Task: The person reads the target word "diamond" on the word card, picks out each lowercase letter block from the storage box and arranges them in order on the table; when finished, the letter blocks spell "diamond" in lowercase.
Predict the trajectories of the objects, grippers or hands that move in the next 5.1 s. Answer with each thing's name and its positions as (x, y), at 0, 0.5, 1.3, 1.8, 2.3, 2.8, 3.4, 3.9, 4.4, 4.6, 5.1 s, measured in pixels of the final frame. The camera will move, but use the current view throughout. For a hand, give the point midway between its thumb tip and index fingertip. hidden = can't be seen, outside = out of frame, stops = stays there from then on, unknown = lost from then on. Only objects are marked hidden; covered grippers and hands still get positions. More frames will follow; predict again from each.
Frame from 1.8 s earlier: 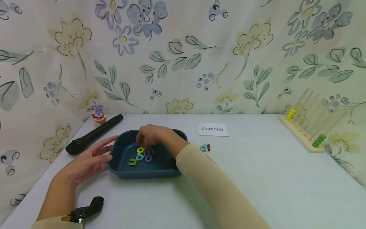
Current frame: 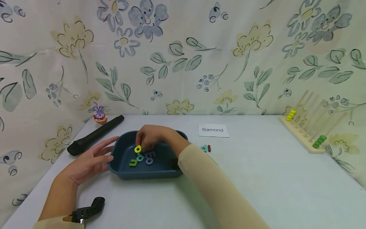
yellow letter a: (138, 149) (138, 144) (148, 132) (157, 124) (170, 120) (185, 121) (205, 129) (217, 137) (220, 141) (220, 145) (217, 148)
right hand: (139, 149) (139, 144) (150, 133) (157, 124) (170, 121) (185, 123) (206, 131) (218, 140) (222, 144) (222, 147) (219, 149)

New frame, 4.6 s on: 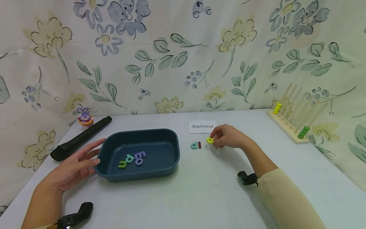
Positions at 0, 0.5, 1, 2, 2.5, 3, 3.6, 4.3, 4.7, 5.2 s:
right hand: (212, 143) (209, 145) (207, 146) (206, 138) (197, 131) (183, 126) (162, 127) (147, 131) (143, 137) (140, 144)

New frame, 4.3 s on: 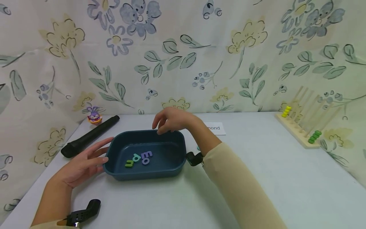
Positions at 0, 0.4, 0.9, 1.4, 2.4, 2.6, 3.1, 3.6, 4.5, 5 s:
purple letter m: (146, 155) (146, 155) (146, 155) (146, 155) (145, 153) (145, 153) (144, 151) (142, 143) (151, 134) (162, 135)
right hand: (155, 131) (150, 137) (148, 143) (146, 149) (147, 154) (147, 154) (147, 152) (145, 143) (154, 135) (165, 135)

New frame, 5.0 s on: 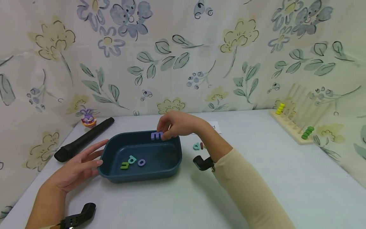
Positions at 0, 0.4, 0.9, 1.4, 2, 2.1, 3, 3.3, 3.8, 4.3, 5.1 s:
purple letter m: (157, 135) (169, 135) (183, 133) (197, 133) (211, 138) (212, 139) (218, 142) stops
right hand: (159, 136) (171, 136) (186, 135) (200, 135) (214, 139) (216, 140) (221, 143) (220, 145) stops

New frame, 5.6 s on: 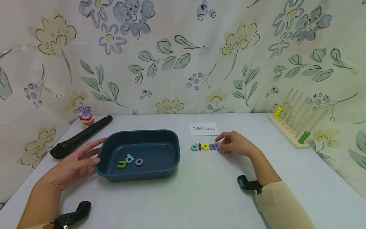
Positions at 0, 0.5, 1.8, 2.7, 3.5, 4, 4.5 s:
right hand: (218, 145) (212, 133) (168, 128) (145, 137) (139, 144) (135, 151) (136, 157)

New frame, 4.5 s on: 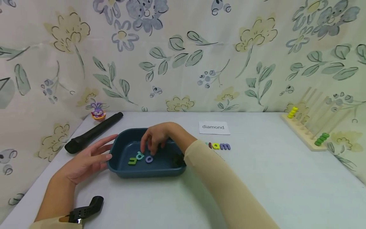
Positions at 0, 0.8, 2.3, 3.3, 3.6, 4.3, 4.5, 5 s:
lavender letter o: (149, 159) (149, 159) (149, 164) (147, 160) (145, 154) (145, 140) (147, 136) (157, 130)
right hand: (146, 154) (148, 160) (148, 164) (147, 161) (145, 155) (144, 142) (147, 139) (157, 131)

